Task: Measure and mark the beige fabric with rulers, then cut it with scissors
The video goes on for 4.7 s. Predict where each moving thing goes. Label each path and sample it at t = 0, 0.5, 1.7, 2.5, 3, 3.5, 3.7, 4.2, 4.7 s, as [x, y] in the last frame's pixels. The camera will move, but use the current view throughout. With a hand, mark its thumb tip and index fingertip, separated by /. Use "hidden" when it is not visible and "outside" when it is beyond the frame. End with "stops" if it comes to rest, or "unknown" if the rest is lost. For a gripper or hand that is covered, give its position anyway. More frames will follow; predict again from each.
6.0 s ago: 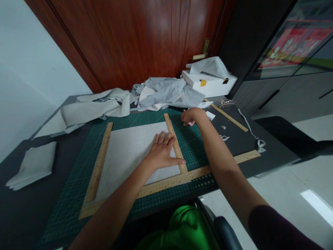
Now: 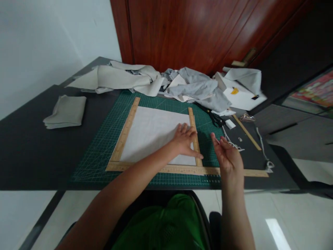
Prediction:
small pink tailor's chalk: hidden [226, 135] [218, 100] [192, 115] stops
right hand: [218, 142]/[224, 137] [224, 134]/[224, 133] [214, 98]/[214, 100] [188, 112]/[189, 111] [190, 112]/[191, 112] [192, 116]/[192, 116] [193, 116]/[193, 117] [192, 114]/[192, 115] [191, 113]/[192, 116]

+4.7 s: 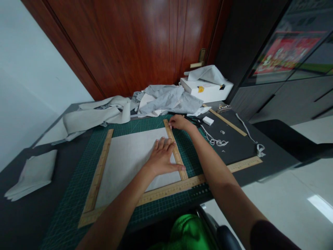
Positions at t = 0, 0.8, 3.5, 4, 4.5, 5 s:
left hand: [186, 168]/[176, 144] [186, 170]/[176, 144] [190, 175]/[180, 147] [187, 171]/[177, 145] stops

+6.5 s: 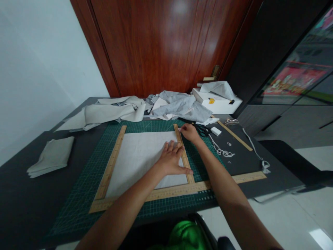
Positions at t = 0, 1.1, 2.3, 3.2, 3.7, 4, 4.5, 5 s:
small pink tailor's chalk: [180, 130] [179, 131] [180, 133] [182, 136] [183, 140] [183, 141] [184, 145] [186, 151]
right hand: [179, 129]/[180, 130] [179, 132]/[178, 132] [181, 132]/[180, 133] [182, 136]/[181, 135] [184, 141]/[183, 140] [184, 141]/[182, 140] [186, 146]/[184, 146] [190, 157]/[188, 157]

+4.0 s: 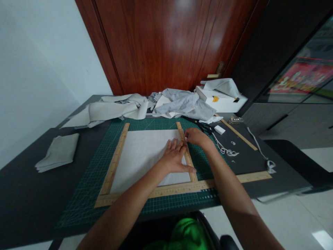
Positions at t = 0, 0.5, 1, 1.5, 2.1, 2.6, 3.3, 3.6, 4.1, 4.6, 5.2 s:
small pink tailor's chalk: [186, 140] [187, 143] [189, 150] [189, 145] [189, 145] [189, 146] [191, 151] [195, 155] [194, 156] stops
right hand: [187, 139]/[185, 138] [189, 145]/[186, 144] [193, 155]/[191, 155] [190, 146]/[189, 146] [190, 147]/[190, 148] [190, 148]/[188, 148] [191, 151]/[190, 152] [193, 156]/[192, 154] [193, 158]/[193, 155] stops

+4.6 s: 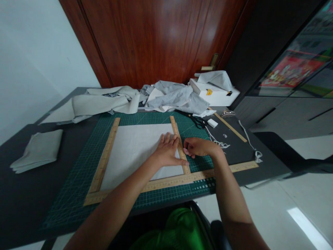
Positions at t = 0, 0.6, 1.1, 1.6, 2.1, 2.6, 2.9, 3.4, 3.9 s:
small pink tailor's chalk: [186, 151] [185, 150] [186, 153] [185, 146] [199, 160] [191, 166] [190, 166] [191, 165] [189, 162]
right hand: [187, 154]/[185, 151] [187, 152]/[183, 151] [188, 155]/[187, 155] [181, 148]/[184, 147] [197, 161]/[194, 157] [190, 164]/[187, 167] [189, 163]/[188, 168] [191, 163]/[189, 168] [191, 160]/[188, 165]

